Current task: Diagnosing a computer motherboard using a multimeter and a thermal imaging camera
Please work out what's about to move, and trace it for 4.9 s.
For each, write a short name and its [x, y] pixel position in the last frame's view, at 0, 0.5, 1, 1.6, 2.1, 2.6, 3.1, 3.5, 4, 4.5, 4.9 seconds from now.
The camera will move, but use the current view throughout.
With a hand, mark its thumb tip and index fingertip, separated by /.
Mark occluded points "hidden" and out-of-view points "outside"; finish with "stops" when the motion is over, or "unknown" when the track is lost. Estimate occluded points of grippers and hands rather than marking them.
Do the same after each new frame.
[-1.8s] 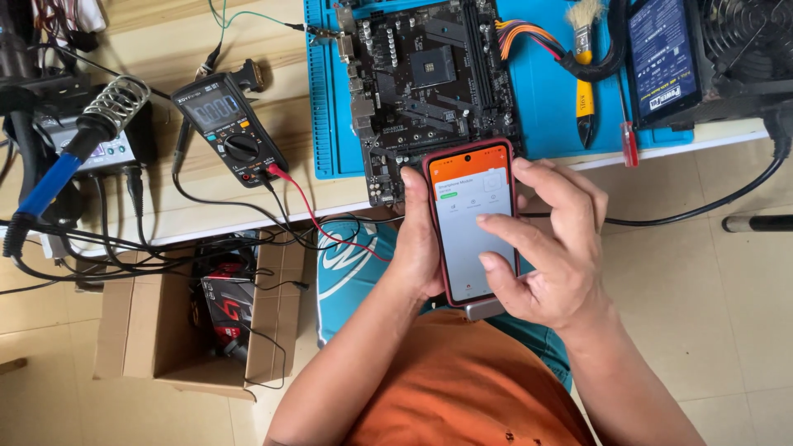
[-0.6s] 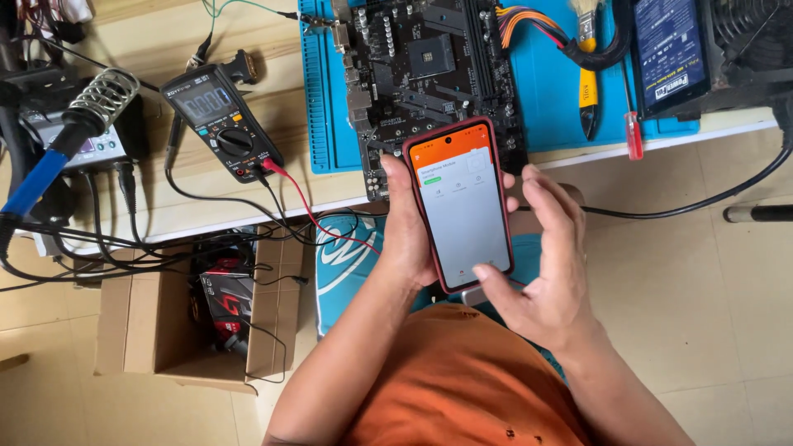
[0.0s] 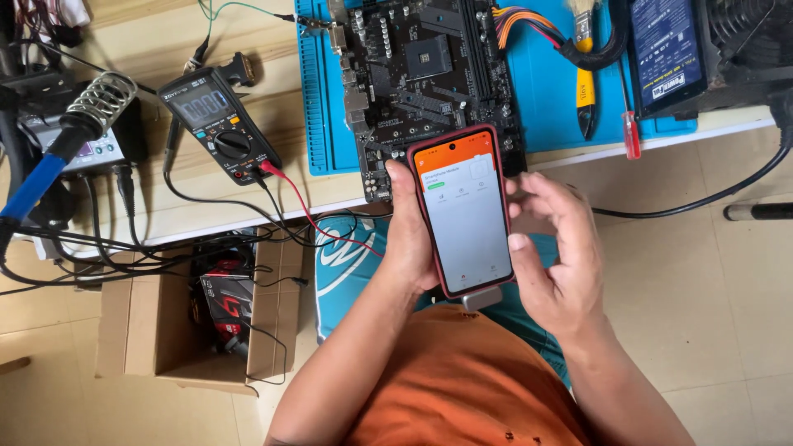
red-cased smartphone with thermal camera attachment: [462, 213] [460, 212] [460, 212] [459, 210] [470, 215] [465, 212] [464, 210] [448, 192] [443, 190] [465, 197] [464, 225]
left hand: [391, 160]/[497, 163] [397, 150]/[492, 158] [398, 152]/[496, 160] [390, 157]/[488, 159] [399, 168]/[489, 160] [392, 170]/[493, 164] [390, 165]/[497, 167] [363, 175]/[473, 143] [359, 213]/[436, 131] [425, 271]/[389, 128] [435, 283]/[405, 168]
right hand: [517, 235]/[534, 181] [509, 242]/[527, 178] [506, 240]/[521, 178] [490, 247]/[505, 187] [460, 267]/[451, 204] [485, 255]/[512, 173] [494, 252]/[519, 176] [479, 270]/[528, 180] [464, 268]/[506, 167] [502, 248]/[528, 153] [512, 260]/[511, 177]

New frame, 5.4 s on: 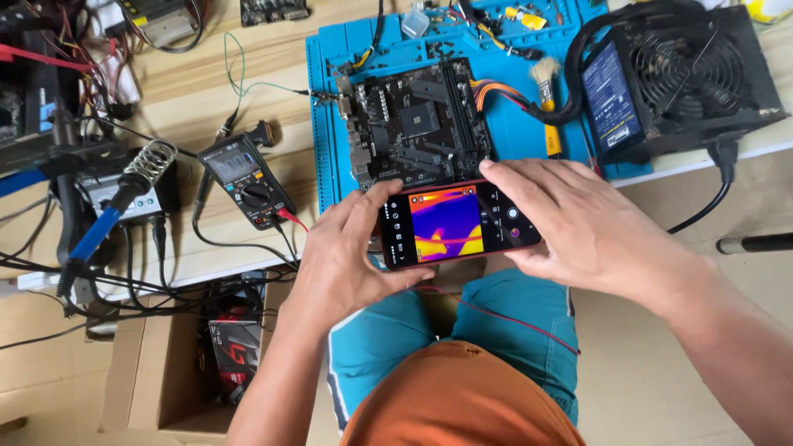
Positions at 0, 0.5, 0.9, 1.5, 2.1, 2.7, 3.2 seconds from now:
red-cased smartphone with thermal camera attachment: [458, 224] [459, 195] [451, 184] [442, 191] [426, 161] [433, 144] [443, 148]
left hand: [432, 274]/[398, 183] [429, 252]/[380, 154] [425, 251]/[366, 156] [416, 256]/[367, 160] [364, 279]/[276, 169] [275, 315]/[272, 292] [39, 316]/[25, 319]
right hand: [514, 254]/[489, 166] [527, 214]/[502, 137] [456, 290]/[451, 228] [466, 229]/[468, 184] [447, 199]/[445, 159] [449, 183]/[456, 128] [476, 179]/[468, 158]

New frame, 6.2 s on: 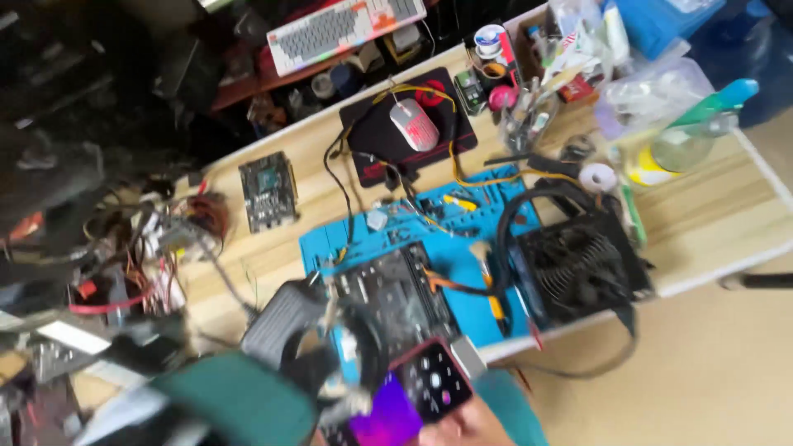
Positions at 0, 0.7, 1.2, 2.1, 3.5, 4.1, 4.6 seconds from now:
red-cased smartphone with thermal camera attachment: [396, 403] [427, 405] [374, 391] [329, 375] [312, 401] [317, 394] [325, 396]
left hand: [172, 429]/[178, 401] outside outside outside outside outside [296, 367]/[245, 356]
right hand: [419, 426]/[414, 364] [452, 442]/[441, 413] [422, 411]/[409, 425] [374, 382]/[354, 371] [329, 435]/[322, 414] [331, 427]/[324, 407] [342, 430]/[337, 415]

